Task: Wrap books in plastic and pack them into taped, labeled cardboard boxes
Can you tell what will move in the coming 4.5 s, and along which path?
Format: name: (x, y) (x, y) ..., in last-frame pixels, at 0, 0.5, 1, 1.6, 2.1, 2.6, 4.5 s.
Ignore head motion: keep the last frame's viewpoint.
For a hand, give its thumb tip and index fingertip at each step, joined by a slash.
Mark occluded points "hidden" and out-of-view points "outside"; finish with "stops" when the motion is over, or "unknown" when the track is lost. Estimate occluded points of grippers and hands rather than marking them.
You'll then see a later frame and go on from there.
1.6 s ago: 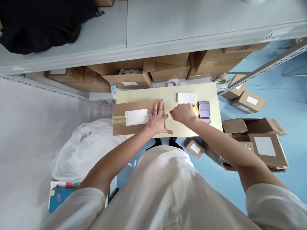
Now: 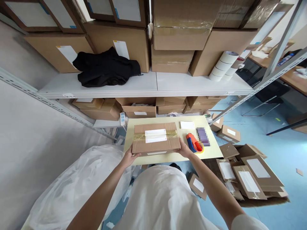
taped cardboard box: (156, 139) (162, 145) (154, 135) (159, 132) (164, 134) (164, 134) (162, 128)
blue and orange tape dispenser: (194, 143) (194, 143) (194, 143) (192, 142) (194, 140) (193, 139) (177, 129)
left hand: (141, 153)/(137, 142) (143, 137)/(143, 135) (138, 129)/(133, 125) (170, 126)/(166, 121) (192, 126)/(187, 126) (186, 131)/(181, 131) (170, 126)/(170, 116)
right hand: (173, 151)/(176, 134) (178, 130)/(178, 133) (178, 131)/(178, 130) (188, 146)/(189, 146) (197, 144)/(195, 146) (197, 138)/(193, 145) (181, 124)/(180, 126)

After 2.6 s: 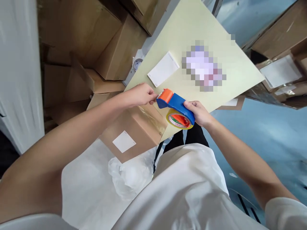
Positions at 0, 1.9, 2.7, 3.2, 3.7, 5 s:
taped cardboard box: (132, 131) (123, 132) (124, 131) (123, 129) (121, 133) (127, 131)
blue and orange tape dispenser: (177, 109) (149, 97) (173, 128) (171, 143) (158, 100) (148, 98)
left hand: (159, 97)/(152, 104) (130, 116)/(115, 97) (136, 119)/(118, 98) (125, 116)/(100, 97) (137, 133)/(116, 114) (136, 132)/(112, 116)
right hand: (182, 103)/(182, 114) (148, 85)/(150, 89) (179, 137)/(171, 118) (173, 152)/(175, 132) (161, 112)/(152, 97) (152, 108)/(143, 97)

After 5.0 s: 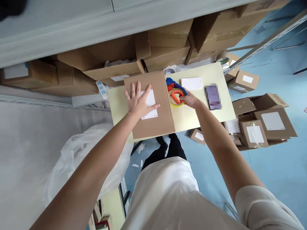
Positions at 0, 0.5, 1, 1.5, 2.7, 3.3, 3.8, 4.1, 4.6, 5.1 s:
taped cardboard box: (150, 105) (149, 105) (144, 97) (140, 103) (140, 103) (145, 107) (148, 108) (149, 106) (158, 113) (162, 114)
blue and orange tape dispenser: (176, 93) (182, 141) (182, 112) (178, 94) (205, 120) outside outside stops
left hand: (159, 110)/(150, 85) (159, 108)/(151, 85) (152, 111)/(137, 93) (163, 110)/(153, 86) (159, 99)/(147, 78) (158, 112)/(138, 96) (115, 127)/(104, 123) (120, 129)/(126, 120) (119, 121)/(122, 124) (137, 116)/(136, 119)
right hand: (180, 100)/(176, 90) (184, 148)/(183, 130) (184, 121)/(184, 108) (183, 101)/(176, 90) (217, 132)/(210, 109) outside (190, 115)/(186, 96) (176, 125)/(173, 111) (197, 111)/(192, 113) (191, 111)/(189, 109)

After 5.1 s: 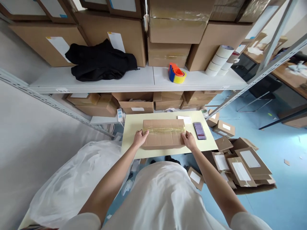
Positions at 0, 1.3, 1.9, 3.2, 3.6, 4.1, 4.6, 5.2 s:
white adhesive label: hidden (182, 121) (180, 118) (171, 113) (182, 112) (182, 124) (171, 141) (156, 140)
left hand: (147, 131)/(145, 135) (179, 113)/(179, 113) unknown
right hand: (183, 132)/(182, 133) (185, 125)/(181, 122) (185, 118)/(183, 117) (188, 120)/(184, 117) (189, 111)/(189, 105) (188, 125)/(192, 115) (170, 148)/(168, 143) (164, 155)/(163, 153)

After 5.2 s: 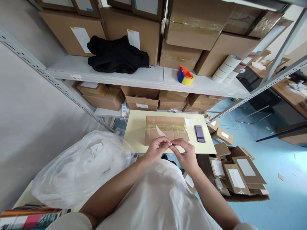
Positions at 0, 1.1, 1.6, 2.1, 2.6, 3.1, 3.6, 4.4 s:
white adhesive label: (162, 134) (178, 127) (192, 122) (191, 126) (173, 122) (172, 132) (167, 132) (165, 129)
label backing paper: hidden (174, 113) (161, 110) hidden hidden hidden hidden hidden
left hand: (172, 143)/(170, 146) (175, 123)/(174, 127) (152, 108)/(152, 110) (147, 96)/(149, 96) (177, 130)/(176, 125) (164, 127)/(163, 130) (159, 129)/(155, 122) (156, 125)/(151, 117)
right hand: (171, 147)/(169, 145) (188, 122)/(186, 126) (203, 121)/(203, 123) (195, 126)/(196, 128) (178, 124)/(174, 124) (184, 126)/(183, 130) (177, 127)/(176, 129) (177, 127)/(180, 121)

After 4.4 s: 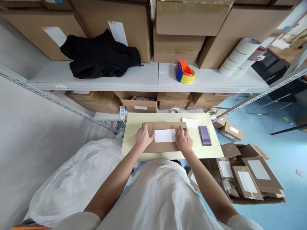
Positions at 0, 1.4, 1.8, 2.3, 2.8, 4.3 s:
taped cardboard box: (165, 137) (164, 137) (167, 136) (243, 161) outside hidden
white adhesive label: (165, 135) (165, 136) (167, 135) (245, 162) outside hidden
right hand: (178, 134)/(180, 127) (186, 138)/(189, 133) (191, 144)/(191, 137) (280, 200)/(264, 184) outside (135, 180)/(130, 180)

